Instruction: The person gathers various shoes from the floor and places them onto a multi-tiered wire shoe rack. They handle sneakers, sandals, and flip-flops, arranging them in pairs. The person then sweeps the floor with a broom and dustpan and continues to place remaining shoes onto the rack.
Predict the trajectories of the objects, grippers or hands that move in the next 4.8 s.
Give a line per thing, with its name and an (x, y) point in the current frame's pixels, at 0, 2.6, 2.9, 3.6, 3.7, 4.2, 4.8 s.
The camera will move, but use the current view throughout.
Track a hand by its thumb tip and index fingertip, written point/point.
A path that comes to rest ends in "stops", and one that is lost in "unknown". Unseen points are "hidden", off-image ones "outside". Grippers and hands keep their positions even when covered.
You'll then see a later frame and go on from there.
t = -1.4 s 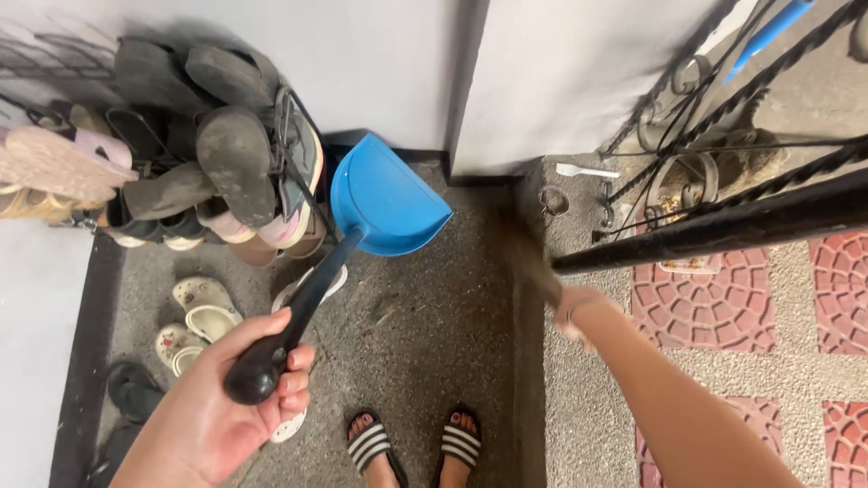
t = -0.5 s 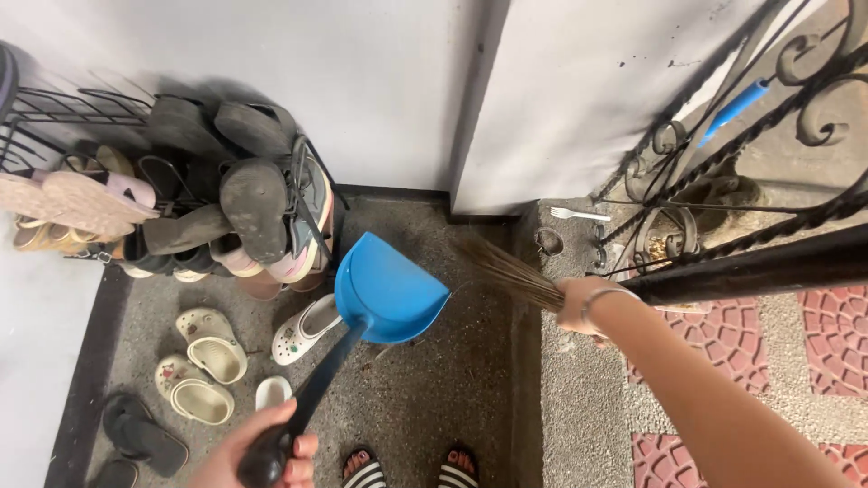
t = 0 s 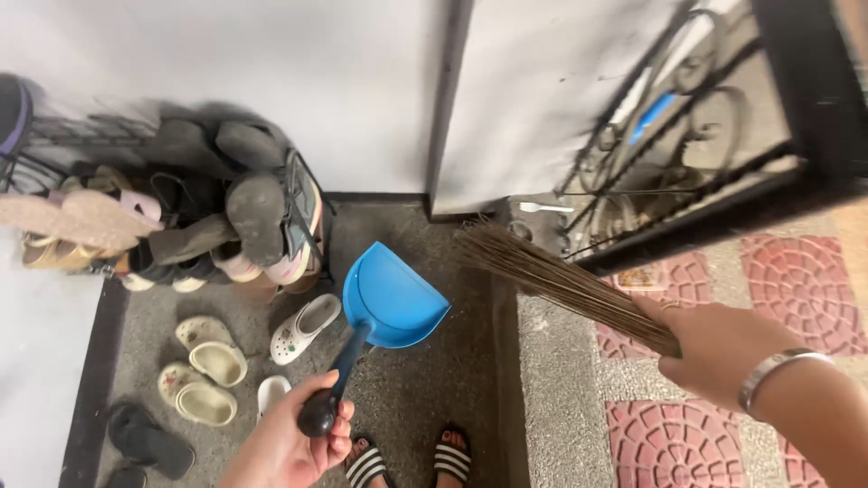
blue dustpan with black handle: (384, 305) hidden (268, 406) (298, 421) (305, 417) (326, 412) (330, 449)
stick broom: (563, 282) (400, 362) (402, 406) (471, 474) (474, 448) (485, 464) (466, 455)
right hand: (659, 355)/(626, 293) (473, 385)/(466, 352) (475, 443)/(475, 402) outside/(531, 458) outside/(533, 447) outside/(531, 471) outside/(501, 462)

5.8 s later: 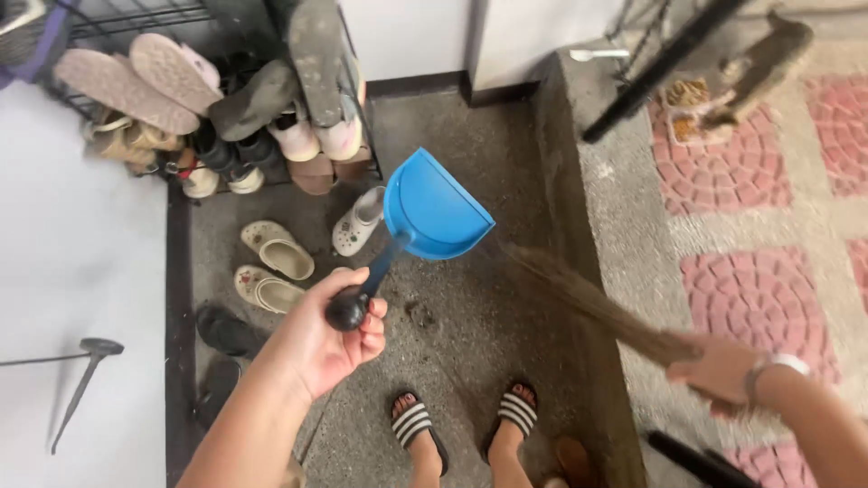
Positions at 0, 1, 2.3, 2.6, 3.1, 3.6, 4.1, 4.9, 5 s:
blue dustpan with black handle: (427, 217) (525, 312) (536, 303) stops
stick broom: (597, 306) (606, 309) (605, 291) (561, 275) stops
beige clog with charms: (269, 290) (269, 290) (269, 290) (269, 290) (269, 290) (269, 290) (269, 290) (260, 291) (250, 282)
left hand: (368, 271)/(361, 293) (669, 371)/(695, 371) (619, 322)/(620, 326) (585, 325)/(584, 329) (484, 347)/(487, 353) (312, 311)/(309, 314) (264, 282)/(254, 282) (244, 286)/(234, 280) (235, 284)/(229, 276)
right hand: (667, 381)/(662, 332) (733, 339)/(683, 307) (759, 315)/(731, 285) (759, 316)/(730, 278) (661, 420)/(657, 404) (436, 310)/(439, 290) (342, 281)/(344, 264) (264, 266)/(276, 257) (264, 271)/(272, 261)

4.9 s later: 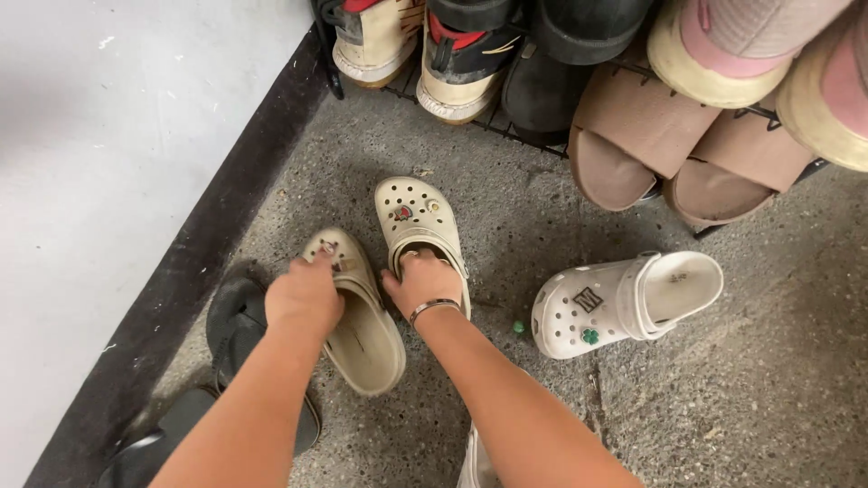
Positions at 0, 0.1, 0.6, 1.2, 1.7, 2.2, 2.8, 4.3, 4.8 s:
beige clog with charms: (420, 237) (415, 234) (437, 230) outside outside outside outside stops
beige clog with charms: (353, 312) (345, 286) (366, 307) outside (842, 186) (819, 174) (813, 195) stops
white clog with green clover charm: (624, 304) (624, 304) (624, 304) (624, 304) (624, 288) (627, 290) (615, 295) (631, 306) outside
white clog with sunflower charm: (475, 464) (475, 464) (475, 464) (475, 464) (475, 464) (475, 464) (499, 439) (659, 374) outside
left hand: (332, 288)/(324, 263) (322, 275)/(322, 251) (358, 244)/(325, 249) (697, 260)/(684, 223) (606, 328)/(630, 273) (605, 327)/(627, 276) (584, 321)/(584, 295) (593, 293)/(597, 249) (699, 337)/(707, 302)
right hand: (384, 275)/(410, 266) (381, 283)/(400, 269) (371, 270)/(408, 253) outside outside (814, 204)/(845, 229) (548, 466)/(527, 457) (653, 333)/(644, 313) outside

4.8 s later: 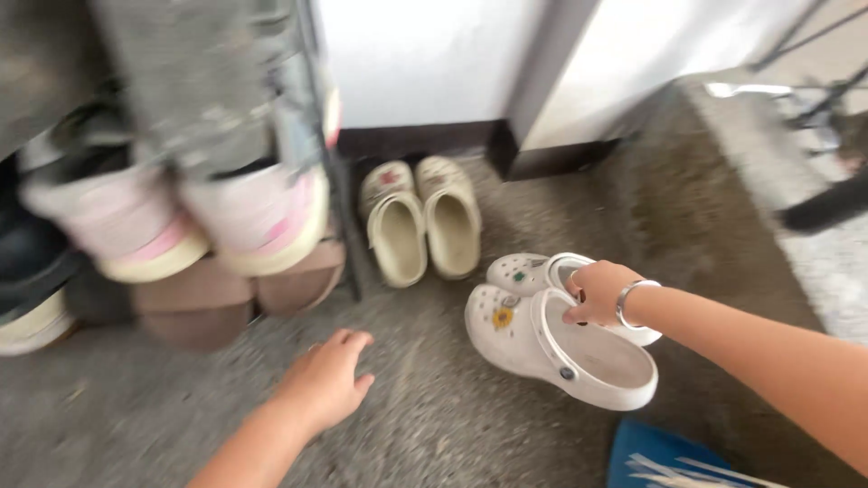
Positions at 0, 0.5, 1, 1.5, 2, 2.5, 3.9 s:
white clog with green clover charm: (563, 285) (591, 234) (578, 221) hidden hidden hidden (554, 207)
white clog with sunflower charm: (559, 347) (540, 240) (522, 230) hidden hidden hidden (451, 247)
left hand: (367, 376)/(366, 343) (390, 356)/(384, 324) (269, 428)/(261, 410) outside outside outside outside
right hand: (566, 319)/(586, 312) (560, 238)/(576, 248) (565, 238)/(583, 225) outside/(213, 472) outside (42, 446)/(35, 452) (115, 438)/(133, 437)

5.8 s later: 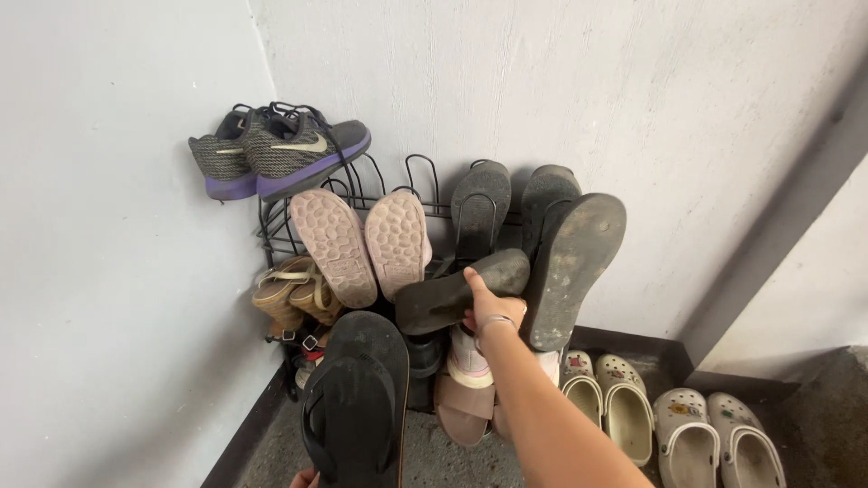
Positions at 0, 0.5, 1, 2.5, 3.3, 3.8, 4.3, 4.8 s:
black flip-flop: hidden hidden hidden hidden hidden (282, 483) (245, 469) (266, 367)
black flip-flop: hidden hidden (378, 420) (381, 404) (285, 427) (353, 477) (309, 465) (371, 364)
dark sandal with dusty gray sole: (461, 291) (484, 255) (493, 179) (466, 263) stops
right hand: (463, 272)/(498, 302) (457, 228)/(536, 245) (456, 146)/(549, 127) (529, 245)/(586, 177) (313, 462)/(332, 454) outside outside (439, 451)/(441, 453)

